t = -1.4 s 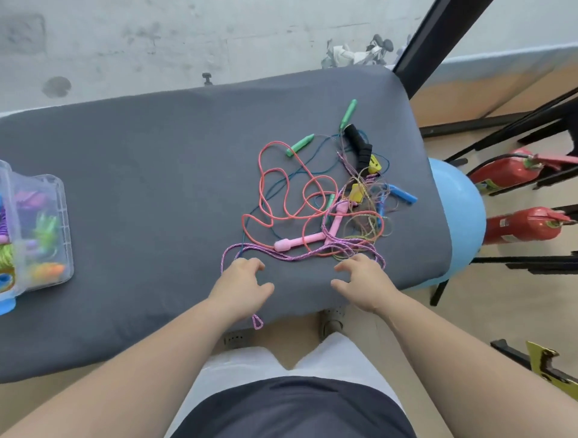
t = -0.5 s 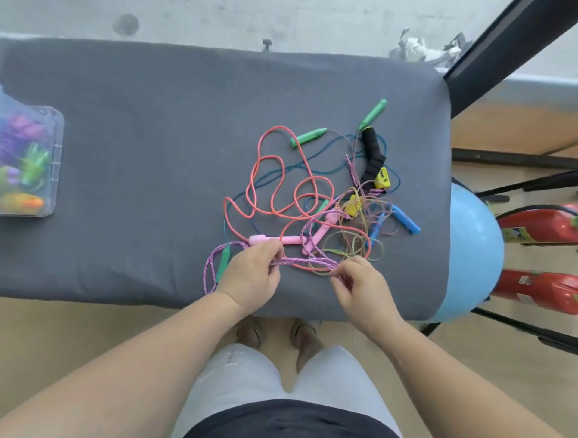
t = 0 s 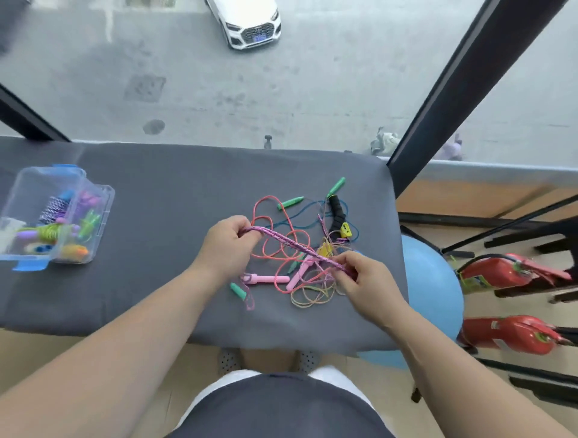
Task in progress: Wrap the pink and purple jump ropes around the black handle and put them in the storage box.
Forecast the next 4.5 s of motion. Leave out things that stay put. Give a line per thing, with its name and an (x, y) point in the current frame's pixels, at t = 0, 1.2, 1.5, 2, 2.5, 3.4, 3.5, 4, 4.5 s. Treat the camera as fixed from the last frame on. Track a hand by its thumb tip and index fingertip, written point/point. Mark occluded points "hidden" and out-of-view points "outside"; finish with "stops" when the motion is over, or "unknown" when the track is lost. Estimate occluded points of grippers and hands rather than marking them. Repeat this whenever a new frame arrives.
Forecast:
pink-purple jump rope with black and yellow handles: (312, 251) (298, 269) (284, 254) (295, 291) (313, 301) (316, 285) (316, 281) (321, 289) (306, 285)
left hand: (257, 230)/(245, 243) (318, 284)/(320, 262) (276, 277)/(271, 285) (295, 225)/(288, 247) (338, 252)/(326, 254) (337, 322)/(339, 252) (335, 318)/(338, 250) (299, 296)/(295, 279) (324, 281)/(324, 262)
right hand: (333, 271)/(332, 272) (328, 150)/(316, 179) (377, 84)/(361, 112) (311, 258)/(305, 258) (311, 299)/(313, 294) (348, 279)/(310, 268) (334, 291)/(313, 270) (352, 295)/(353, 297) (338, 286)/(321, 281)

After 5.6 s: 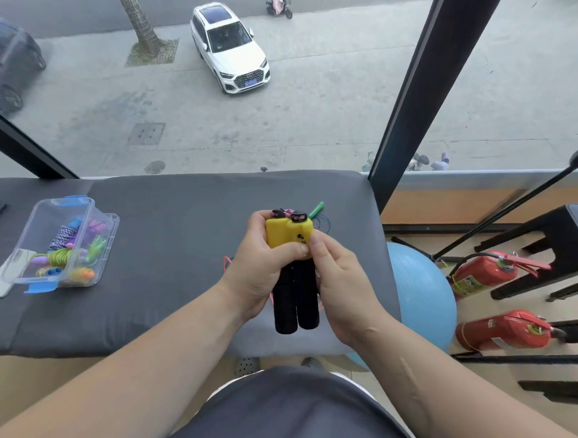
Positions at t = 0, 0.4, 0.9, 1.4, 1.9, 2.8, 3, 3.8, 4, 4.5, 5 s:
pink-purple jump rope with black and yellow handles: (294, 269) (299, 258) (299, 256) (274, 245) (276, 245) (272, 238) (264, 240) (264, 245) (268, 237) (260, 235) (268, 227)
left hand: (310, 252)/(292, 219) (288, 239)/(291, 205) (316, 267)/(305, 202) (288, 247)/(285, 222) (298, 243)/(296, 231) (298, 248)/(293, 234) (288, 252)/(282, 242) (272, 271)/(278, 244) (284, 255)/(293, 223) (276, 224)/(277, 212) (285, 220)/(283, 198)
right hand: (313, 235)/(287, 232) (314, 228)/(293, 228) (304, 237)/(302, 243) (303, 254)/(306, 267) (294, 268)/(305, 280) (295, 285)/(291, 280) (288, 284)/(292, 267) (301, 254)/(308, 262) (275, 254)/(286, 255) (264, 266)/(281, 251) (273, 275)/(287, 253)

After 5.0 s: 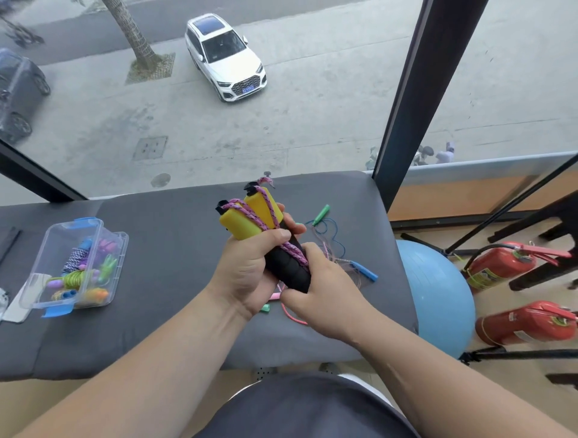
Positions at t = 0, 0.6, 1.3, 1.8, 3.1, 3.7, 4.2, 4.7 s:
pink-purple jump rope with black and yellow handles: (273, 242) (293, 299) (313, 285) (314, 287) (306, 278) (310, 299) (309, 265) (318, 310)
left hand: (289, 234)/(286, 211) (296, 335)/(295, 277) (298, 298)/(300, 276) (311, 311)/(308, 279) (311, 299)/(297, 274) (305, 319)/(302, 290) (316, 290)/(302, 267) (315, 330)/(319, 299)
right hand: (282, 290)/(294, 266) (313, 303)/(310, 284) (330, 294)/(319, 272) (338, 295)/(322, 267) (351, 288)/(366, 295) (352, 268)/(360, 273) (355, 289)/(373, 302) (347, 270)/(357, 273)

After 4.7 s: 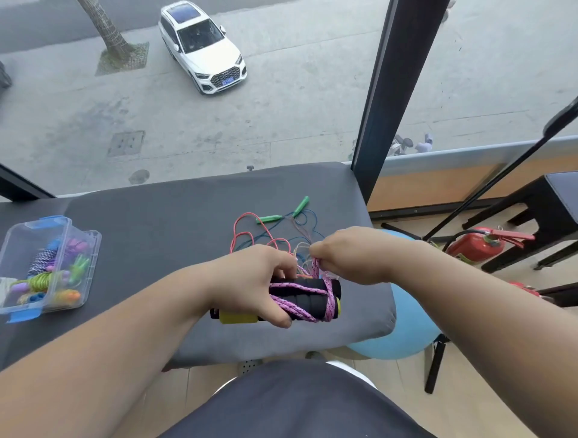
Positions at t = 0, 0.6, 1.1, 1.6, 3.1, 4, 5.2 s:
pink-purple jump rope with black and yellow handles: (291, 299) (279, 253) (288, 288) (274, 248) (270, 231) (295, 302) (283, 242)
left hand: (287, 319)/(291, 288) (285, 277)/(271, 256) (282, 307)/(279, 279) (285, 269)/(267, 254) (283, 248)/(266, 236) (290, 322)/(279, 300) (279, 243)/(305, 247)
right hand: (320, 258)/(330, 261) (312, 274)/(327, 281) (308, 251)/(318, 256) (306, 268)/(318, 274) (304, 276)/(312, 288) (295, 249)/(311, 250) (305, 254)/(311, 258)

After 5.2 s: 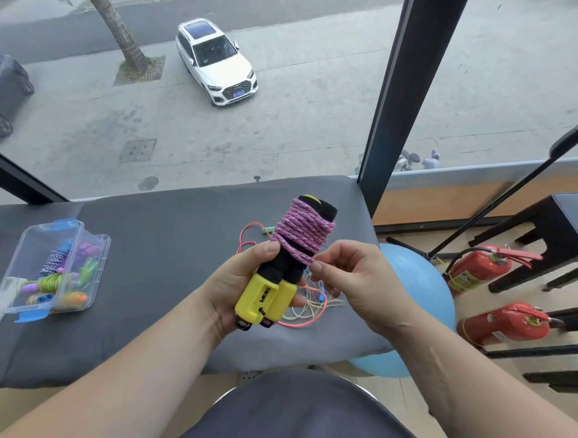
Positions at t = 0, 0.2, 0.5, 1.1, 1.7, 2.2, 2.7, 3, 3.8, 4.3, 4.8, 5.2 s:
pink-purple jump rope with black and yellow handles: (291, 253) (294, 247) (293, 240) (295, 233) (292, 252) (292, 248) (292, 240) (290, 239) (289, 238) (290, 245) (292, 243) (294, 226)
left hand: (288, 254)/(311, 259) (281, 234)/(318, 249) (279, 222)/(319, 240) (304, 264)/(309, 240) (289, 273)/(294, 254) (299, 248)/(296, 251) (294, 238)/(296, 241) (293, 241)/(289, 246) (293, 239)/(290, 240) (286, 244)/(294, 250) (287, 238)/(296, 246) (288, 215)/(300, 227)
right hand: (311, 266)/(317, 270) (317, 254)/(322, 258) (318, 240)/(324, 249) (310, 239)/(301, 231) (307, 256)/(309, 252) (303, 255)/(301, 252) (302, 244)/(301, 237) (301, 250)/(299, 247) (297, 249)/(300, 251) (294, 256)/(298, 258) (300, 238)/(306, 244) (306, 244)/(296, 228)

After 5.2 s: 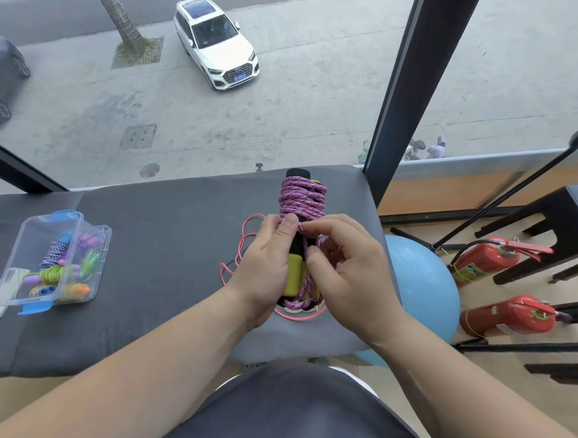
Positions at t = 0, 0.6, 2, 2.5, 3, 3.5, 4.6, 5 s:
pink-purple jump rope with black and yellow handles: (301, 226) (303, 235) (294, 257) (156, 264) (49, 280) outside (55, 239) (51, 235)
left hand: (294, 214)/(306, 226) (302, 233)/(307, 231) (305, 266)/(281, 264) (152, 275)/(160, 268) (47, 301)/(41, 279) outside (54, 248)/(48, 238) (58, 245)/(48, 238)
right hand: (313, 245)/(303, 229) (314, 242)/(311, 237) (315, 248)/(325, 253) (175, 265)/(172, 265) (55, 283)/(68, 247) outside (54, 251)/(51, 244) (54, 264)/(57, 257)

